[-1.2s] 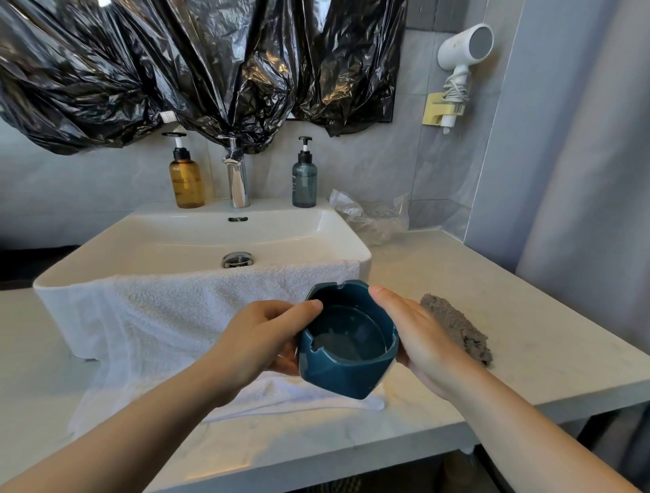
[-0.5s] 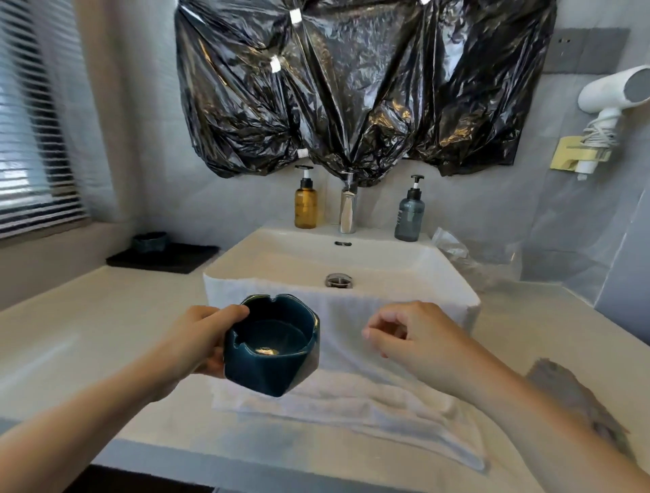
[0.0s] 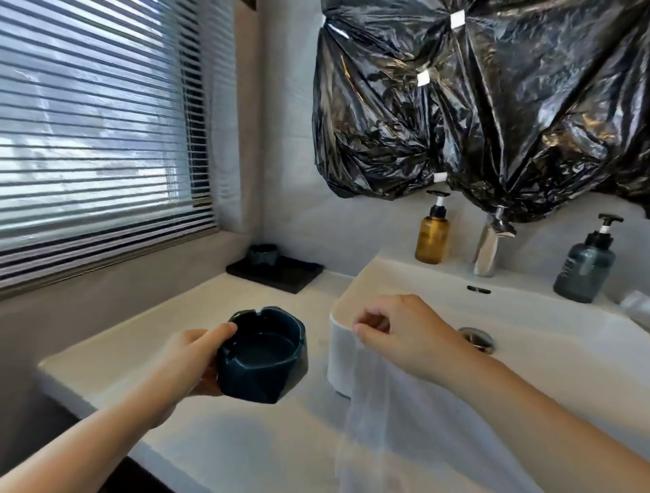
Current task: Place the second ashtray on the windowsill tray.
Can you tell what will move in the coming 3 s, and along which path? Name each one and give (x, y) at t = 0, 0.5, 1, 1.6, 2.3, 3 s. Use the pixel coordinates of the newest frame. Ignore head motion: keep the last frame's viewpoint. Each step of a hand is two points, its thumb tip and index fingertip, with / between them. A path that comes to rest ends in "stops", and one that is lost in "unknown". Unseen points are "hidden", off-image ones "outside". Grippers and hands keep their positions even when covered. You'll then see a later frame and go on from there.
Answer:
dark teal faceted ashtray: (262, 355) (246, 301) (269, 265) (288, 261) (292, 264) (295, 261)
left hand: (236, 325)/(241, 347) (226, 283)/(230, 301) (256, 258)/(255, 268) (279, 256)/(273, 262) (276, 253)/(270, 268) (290, 264)/(284, 255)
right hand: (355, 325)/(354, 336) (311, 270)/(314, 277) stops

